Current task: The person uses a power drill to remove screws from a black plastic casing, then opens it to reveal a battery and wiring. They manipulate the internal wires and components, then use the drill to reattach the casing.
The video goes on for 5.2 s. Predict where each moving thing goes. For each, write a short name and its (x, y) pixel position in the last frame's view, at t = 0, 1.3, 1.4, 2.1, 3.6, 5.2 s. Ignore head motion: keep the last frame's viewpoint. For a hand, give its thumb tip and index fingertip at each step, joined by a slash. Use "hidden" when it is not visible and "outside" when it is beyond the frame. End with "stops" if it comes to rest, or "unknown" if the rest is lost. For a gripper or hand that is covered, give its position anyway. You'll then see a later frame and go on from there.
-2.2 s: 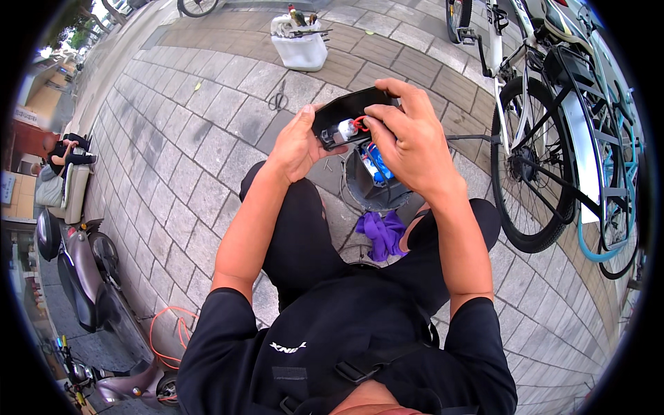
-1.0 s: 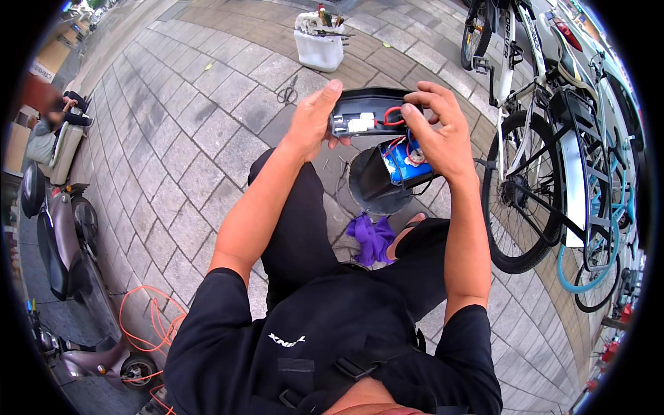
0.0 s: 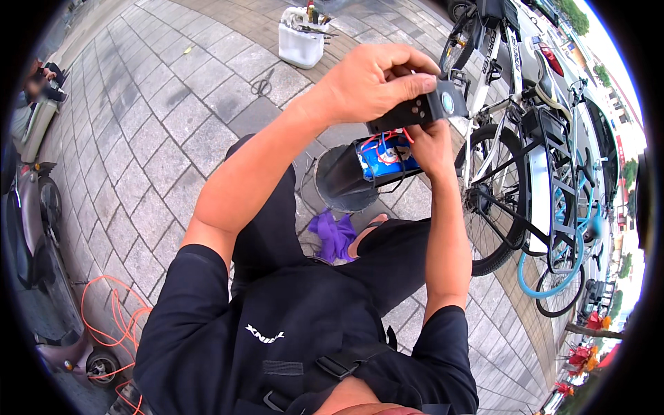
black plastic battery end casing: (417, 107) (343, 123) (341, 121) (362, 125) (374, 97) (366, 97)
blue cordless drill: hidden hidden hidden (399, 118) (474, 150) (528, 200)
left hand: (430, 91)/(432, 73) (355, 94)/(361, 101) (350, 94)/(357, 101) (365, 110)/(355, 109) (364, 93)/(381, 84) (350, 61)/(380, 87)
right hand: (407, 117)/(401, 121) (419, 191)/(413, 198) (412, 192)/(407, 200) (358, 204)/(360, 209) (464, 183)/(457, 173) (543, 248)/(536, 178)

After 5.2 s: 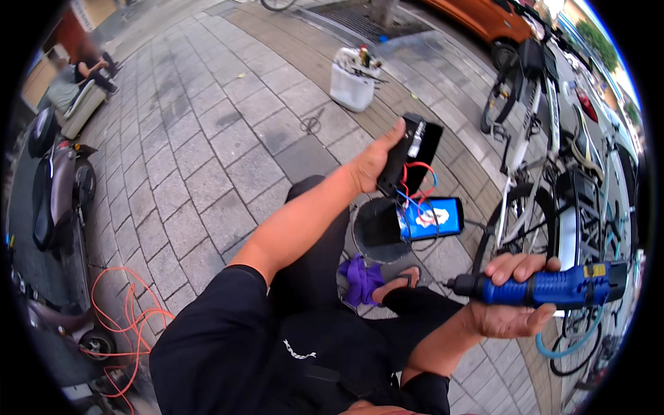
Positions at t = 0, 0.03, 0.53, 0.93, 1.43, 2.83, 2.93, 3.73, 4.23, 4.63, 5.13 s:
black plastic battery end casing: (411, 156) (408, 155) (402, 153) (399, 153) (401, 154) (397, 156) (399, 156) (402, 156) (397, 159) (398, 167) (388, 167)
blue cordless drill: (539, 287) (541, 286) (545, 232) (529, 218) (520, 215) (451, 191) (454, 193) (443, 192) (453, 190) (477, 196) (473, 193)
silver key lock switch with wires: (417, 138) (413, 139) (397, 138) (392, 140) (400, 139) hidden hidden hidden hidden hidden hidden
left hand: (398, 118)/(425, 146) (398, 117)/(426, 146) (371, 106)/(422, 132) (364, 106)/(418, 129) (380, 108)/(419, 131) (413, 153)/(395, 113) (416, 153)/(397, 115) (415, 153)/(395, 116) (411, 148)/(396, 114) (406, 145)/(401, 124) (402, 144)/(398, 133)
right hand: (554, 320)/(559, 250) (559, 323)/(566, 252) (559, 243)/(566, 200) (525, 208)/(538, 177) (518, 217)/(533, 179) (466, 202)/(512, 168) (470, 184)/(498, 162) (484, 177)/(506, 163) (483, 185)/(520, 159) (500, 188)/(530, 167) (488, 171)/(484, 151)

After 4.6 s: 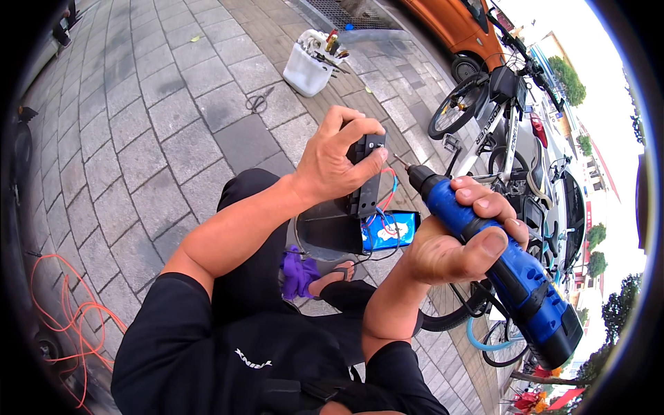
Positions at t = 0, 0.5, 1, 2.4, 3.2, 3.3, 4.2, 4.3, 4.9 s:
black plastic battery end casing: (367, 176) (357, 175) (361, 177) (364, 171) (363, 171) (364, 171) (357, 165) (357, 167) (348, 159)
blue cordless drill: (496, 259) (478, 234) (491, 247) (489, 216) (487, 228) (488, 226) (532, 286) (504, 290) hidden
left hand: (379, 154)/(380, 133) (375, 153)/(375, 141) (376, 159)/(374, 136) (375, 157)/(372, 121) (374, 156)/(368, 121) (376, 156)/(371, 123) (372, 155)/(362, 115) (374, 157)/(364, 117) (330, 99)/(351, 112)
right hand: (498, 239)/(518, 217) (482, 215)/(478, 192) (490, 227)/(510, 198) (455, 151)/(484, 158) (457, 178)/(495, 169) (458, 171)/(498, 165) (502, 262)/(514, 260) (472, 283)/(484, 283) (337, 306)/(331, 304)

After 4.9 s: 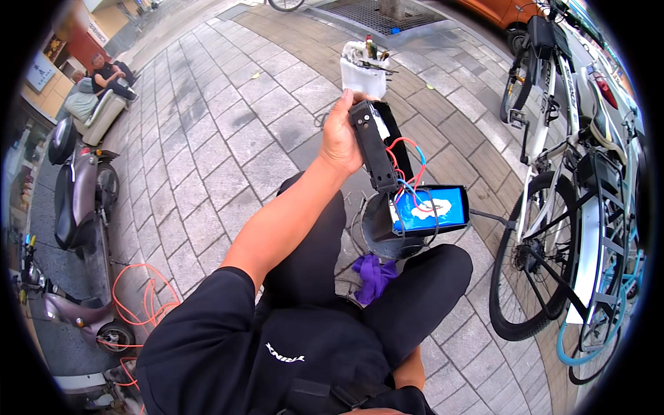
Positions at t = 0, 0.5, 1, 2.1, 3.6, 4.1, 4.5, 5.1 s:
black plastic battery end casing: (380, 145) (394, 144) (399, 145) (398, 148) (402, 152) (398, 149) (392, 133) (395, 137)
silver key lock switch with wires: (381, 124) (385, 125) (392, 128) (393, 132) (400, 135) (397, 133) (391, 117) (397, 125)
left hand: (345, 93)/(370, 101) (368, 96)/(381, 101) (374, 98)/(387, 99) (371, 109)/(391, 113) (384, 132)/(390, 122) (375, 107)/(389, 118) (375, 114)/(388, 118) (378, 114)/(389, 119)
right hand: (417, 314)/(411, 312) (449, 311)/(456, 312) (455, 141)/(457, 134) (402, 150)/(413, 155) (400, 150)/(417, 156) (401, 146)/(410, 132) (399, 143)/(388, 128) (401, 142)/(392, 126)

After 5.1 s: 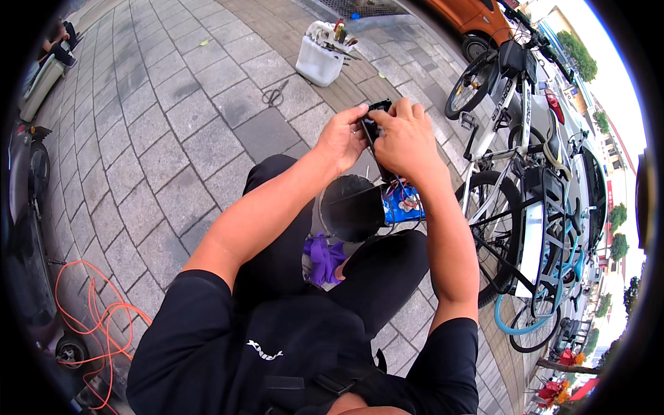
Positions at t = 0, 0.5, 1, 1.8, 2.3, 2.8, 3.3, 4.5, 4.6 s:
black plastic battery end casing: (377, 130) (385, 146) (412, 141) (400, 138) (393, 135) (411, 133) (421, 134) (431, 152) (435, 132)
silver key lock switch with wires: (383, 119) (384, 126) (397, 126) (405, 127) (407, 128) (396, 124) (402, 118) (423, 135) (420, 132)
left hand: (364, 105)/(371, 110) (366, 102)/(372, 109) (341, 151)/(342, 154) (350, 160)/(344, 180) (359, 106)/(370, 122) (387, 99)/(390, 108) (381, 93)/(382, 94) (405, 137)/(407, 107) (416, 153)/(419, 119)
right hand: (385, 136)/(376, 118) (390, 140)/(395, 106) (401, 143)/(407, 107) (411, 142)/(419, 108) (412, 145)/(423, 111) (401, 147)/(413, 132) (401, 139)/(411, 135) (410, 153)/(412, 143) (410, 152)/(413, 137)

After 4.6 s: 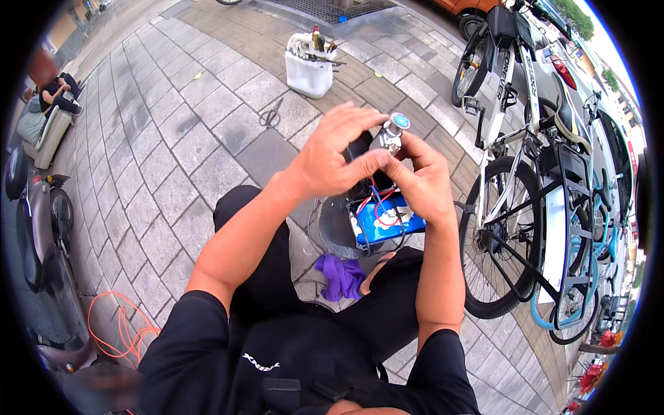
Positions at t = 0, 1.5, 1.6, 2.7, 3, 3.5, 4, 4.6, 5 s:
left hand: (384, 160)/(383, 120) (390, 155)/(396, 131) (390, 155)/(396, 131) (394, 164)/(397, 133) (396, 165)/(394, 134) (400, 170)/(396, 132) (394, 162)/(391, 126) (395, 164)/(392, 128) (396, 167)/(396, 130)
right hand: (382, 159)/(386, 141) (410, 138)/(401, 127) (410, 138)/(401, 128) (409, 136)/(394, 135) (408, 136)/(393, 140) (410, 135)/(394, 137) (411, 134)/(402, 126) (416, 137)/(407, 123) (416, 136)/(407, 127)

